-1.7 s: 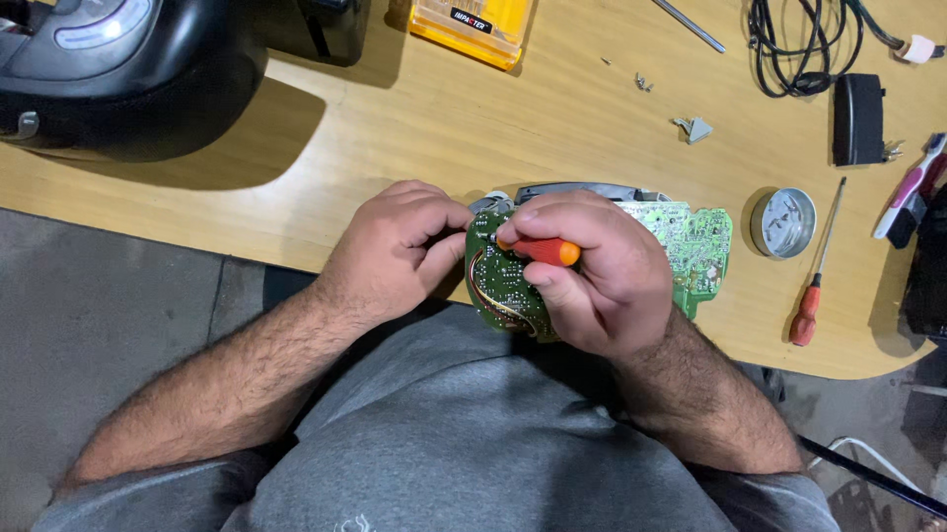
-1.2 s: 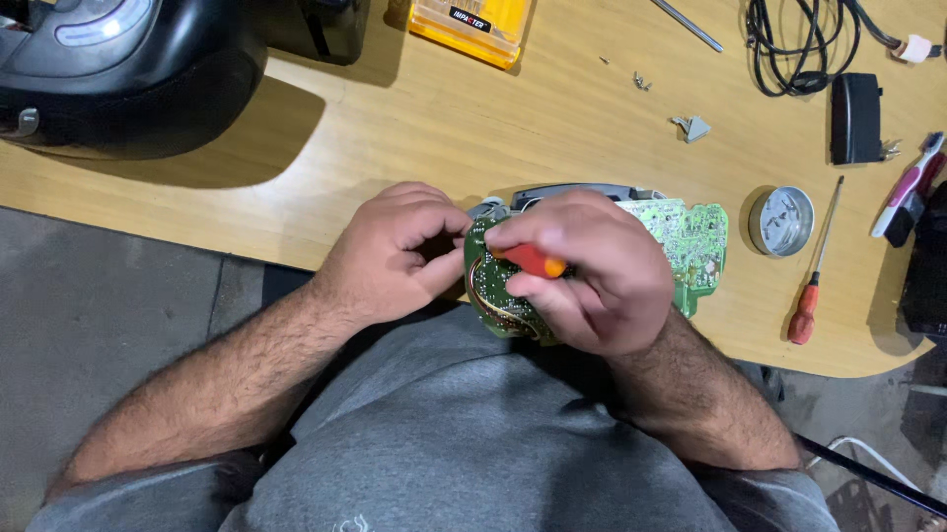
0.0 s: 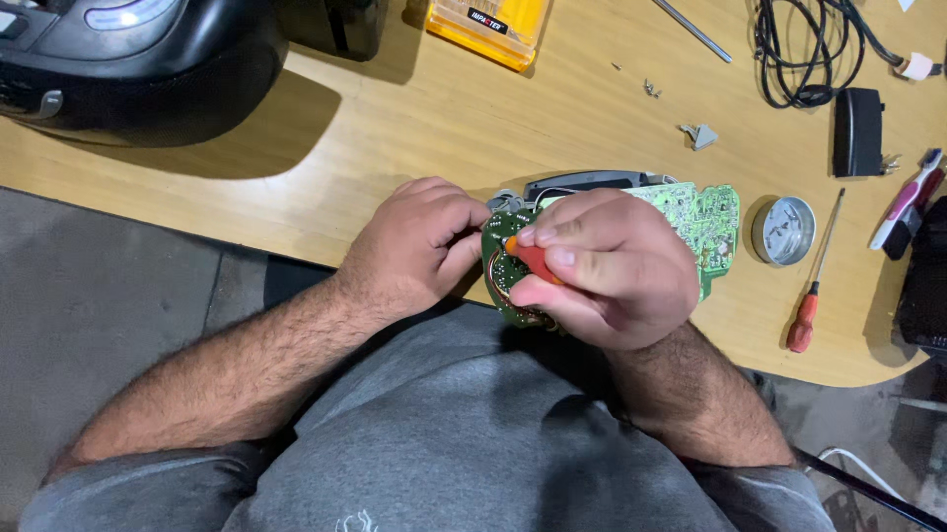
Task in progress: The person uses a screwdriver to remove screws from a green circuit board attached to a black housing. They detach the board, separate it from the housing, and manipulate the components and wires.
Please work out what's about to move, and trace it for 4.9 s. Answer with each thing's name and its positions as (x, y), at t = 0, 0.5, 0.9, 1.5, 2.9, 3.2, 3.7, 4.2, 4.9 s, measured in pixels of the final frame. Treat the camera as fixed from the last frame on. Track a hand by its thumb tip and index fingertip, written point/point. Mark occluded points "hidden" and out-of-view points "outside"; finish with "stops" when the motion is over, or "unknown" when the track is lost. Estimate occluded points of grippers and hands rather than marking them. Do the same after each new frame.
orange and red precision screwdriver: (533, 259) (538, 277) (548, 265) (562, 247) (553, 217) (553, 217) (558, 208) (553, 212) (551, 213)
green circuit board on black housing: (613, 248) (616, 227) (611, 241) (618, 241) (639, 242) stops
left hand: (492, 237)/(488, 232) (487, 241)/(492, 235) (495, 237)/(491, 230) (501, 243)/(493, 239) (543, 232)/(542, 209) (552, 233)/(527, 203) (549, 232)/(521, 210) (554, 226)/(522, 203) (551, 219)/(523, 200)
right hand: (509, 293)/(552, 256) (553, 307)/(531, 290) (567, 253)/(555, 245) (581, 268)/(578, 239) (562, 243)/(574, 200) (582, 240)/(558, 197) (586, 223)/(565, 176) (588, 235)/(570, 194) (574, 271)/(565, 198)

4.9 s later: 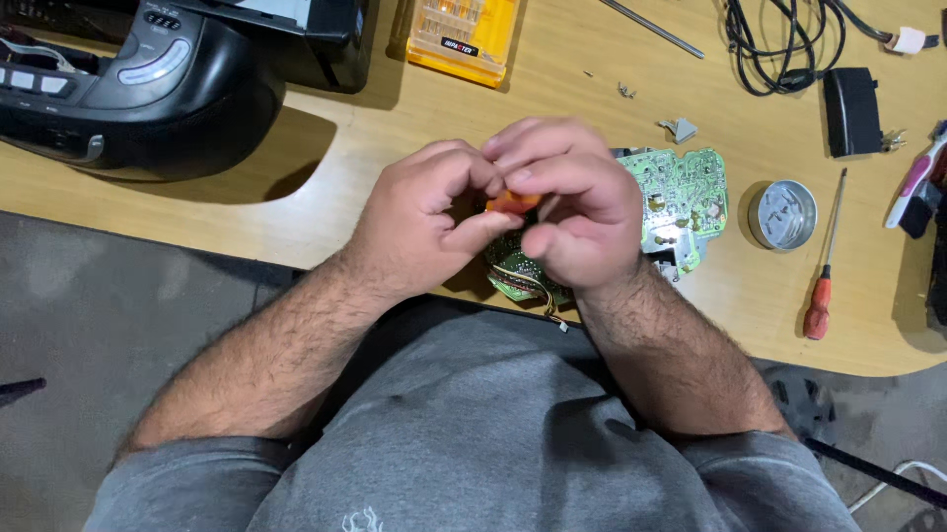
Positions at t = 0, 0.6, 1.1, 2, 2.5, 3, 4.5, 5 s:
orange and red precision screwdriver: (511, 202) (510, 209) (503, 208) (512, 211) (519, 206) (520, 202) (545, 211) (878, 330)
left hand: (520, 212)/(492, 196) (505, 216)/(499, 213) (533, 230)/(480, 201) (503, 219)/(509, 216) (520, 229)/(501, 200) (534, 223)/(485, 197) (486, 215)/(479, 200) (564, 105)/(567, 104)
right hand: (524, 248)/(512, 185) (538, 203)/(503, 199) (496, 231)/(511, 192) (530, 218)/(494, 196) (533, 221)/(516, 196) (519, 221)/(513, 176) (577, 226)/(566, 204) (897, 361)/(914, 343)

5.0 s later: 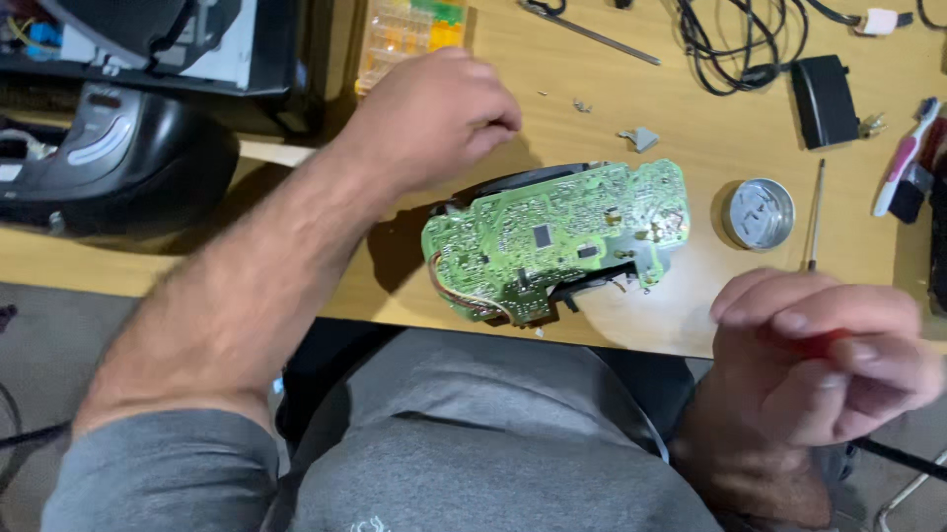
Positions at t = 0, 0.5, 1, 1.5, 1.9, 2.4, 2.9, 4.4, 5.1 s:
orange and red precision screwdriver: (814, 344) (753, 331) (671, 298) (667, 319) (655, 336) (646, 341) (648, 340) (647, 337) (678, 348)
green circuit board on black housing: (555, 236) (555, 236) (546, 234) (552, 236) (545, 243) (542, 252) (544, 236) (553, 222) (559, 237)
left hand: (509, 129)/(514, 126) (536, 107)/(534, 86) (454, 314)/(429, 297) (466, 290)/(451, 279) (453, 288)/(437, 283) (457, 288)/(431, 293) (462, 294)/(429, 259) (468, 267)/(448, 270) (470, 278)/(459, 279)
right hand: (833, 377)/(851, 357) (719, 326)/(738, 313) (627, 297)/(653, 272) (626, 300)/(641, 288) (620, 310)/(632, 307) (609, 320)/(624, 310) (611, 323)/(620, 303) (614, 311)/(621, 297) (664, 358)/(677, 346)

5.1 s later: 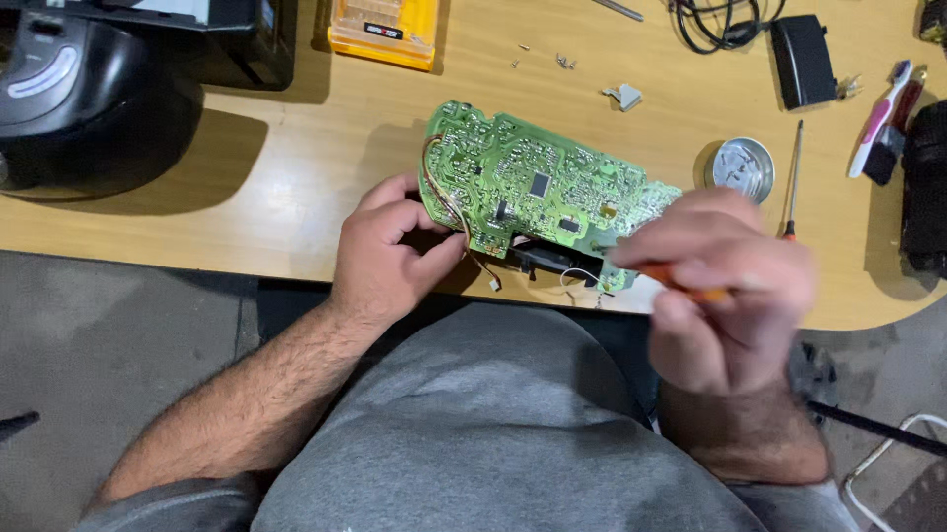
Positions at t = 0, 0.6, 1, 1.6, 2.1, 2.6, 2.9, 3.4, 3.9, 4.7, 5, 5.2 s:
orange and red precision screwdriver: (678, 278) (521, 210) (506, 225) (500, 237) (498, 237) (514, 225) (581, 193) (495, 228) (460, 224) (468, 225) (484, 244) (477, 243)
left hand: (459, 234)/(448, 236) (452, 237)/(446, 234) (447, 237)/(414, 216) (456, 240)/(432, 221) (456, 235)/(437, 217) (457, 239)/(435, 224) (461, 247)/(430, 232) (465, 248)/(431, 238) (468, 246)/(431, 233) (466, 248)/(435, 235) (466, 241)/(445, 232) (467, 242)/(447, 230)
right hand: (662, 290)/(676, 275) (520, 212)/(540, 192) (491, 227)/(507, 205) (484, 246)/(490, 223) (479, 247)/(480, 223) (522, 247)/(523, 200) (614, 217)/(629, 163) (500, 246)/(494, 217) (483, 242)/(460, 224) (483, 213)/(454, 232) (486, 217)/(466, 250) (483, 239)/(477, 233)

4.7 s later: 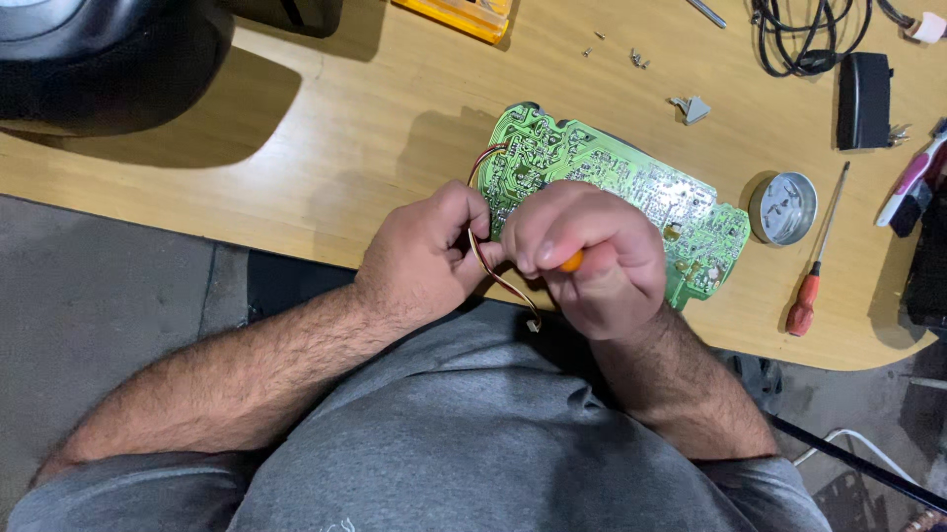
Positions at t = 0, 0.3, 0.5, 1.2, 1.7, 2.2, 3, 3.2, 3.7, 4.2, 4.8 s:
orange and red precision screwdriver: (568, 260) (577, 281) (565, 275) (569, 258) (582, 257) (572, 252) (566, 254) (554, 255) (553, 256) (566, 262) (583, 273)
left hand: (507, 251)/(476, 233) (508, 244)/(486, 231) (510, 246)/(490, 230) (514, 244)/(489, 225) (512, 251)/(489, 225) (508, 251)/(486, 226) (519, 251)/(487, 228) (516, 252)/(488, 227) (463, 267)/(502, 238) (523, 250)/(524, 238) (518, 242)/(521, 233)
right hand: (598, 254)/(542, 261) (588, 253)/(551, 282) (575, 273)/(564, 263) (582, 265)/(587, 241) (616, 240)/(603, 235) (601, 260)/(587, 265) (549, 274)/(579, 261) (601, 268)/(570, 254) (575, 307)/(566, 259) (549, 302)/(564, 273) (609, 279)/(563, 274)

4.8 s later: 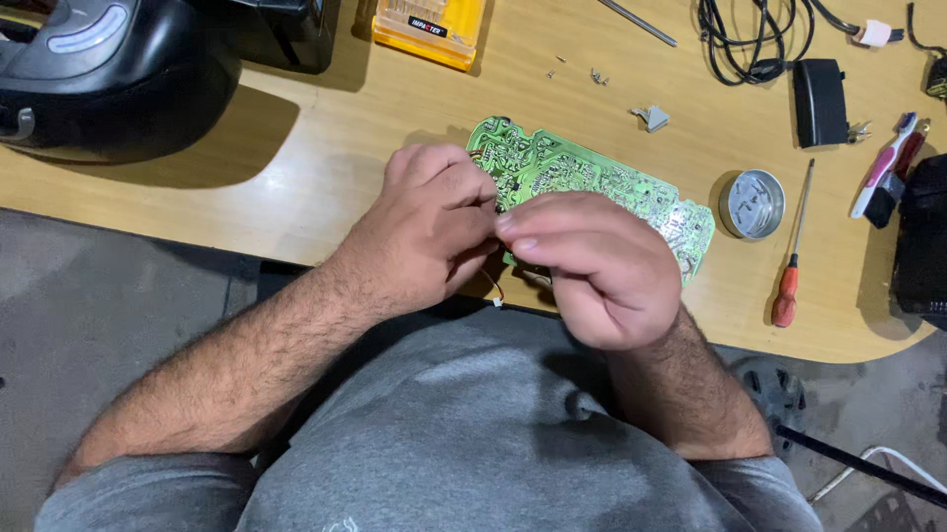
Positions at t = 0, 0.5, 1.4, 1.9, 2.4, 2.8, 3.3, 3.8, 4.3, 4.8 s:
orange and red precision screwdriver: (537, 247) (549, 253) (726, 284) (763, 300) (805, 316) (800, 325) (721, 296) (712, 290) (710, 296) (701, 298)
green circuit board on black housing: (586, 199) (584, 201) (581, 207) (576, 211) (572, 215) (572, 215) (572, 215) (574, 214) (572, 222) (566, 229)
left hand: (491, 235)/(490, 224) (497, 245)/(499, 233) (503, 242)/(497, 238) (525, 227)/(506, 234) (559, 57)/(547, 53) (578, 76)/(568, 73) (463, 260)/(508, 115) (462, 231)/(488, 140) (468, 237)/(481, 142) (453, 232)/(470, 134)
right hand: (562, 252)/(519, 249) (573, 289)/(551, 272) (751, 296)/(764, 304) (796, 308)/(827, 309) (839, 331)/(879, 326) (835, 332)/(855, 321) (683, 293)/(711, 229) (664, 297)/(708, 217) (663, 309)/(716, 221) (652, 314)/(684, 244)

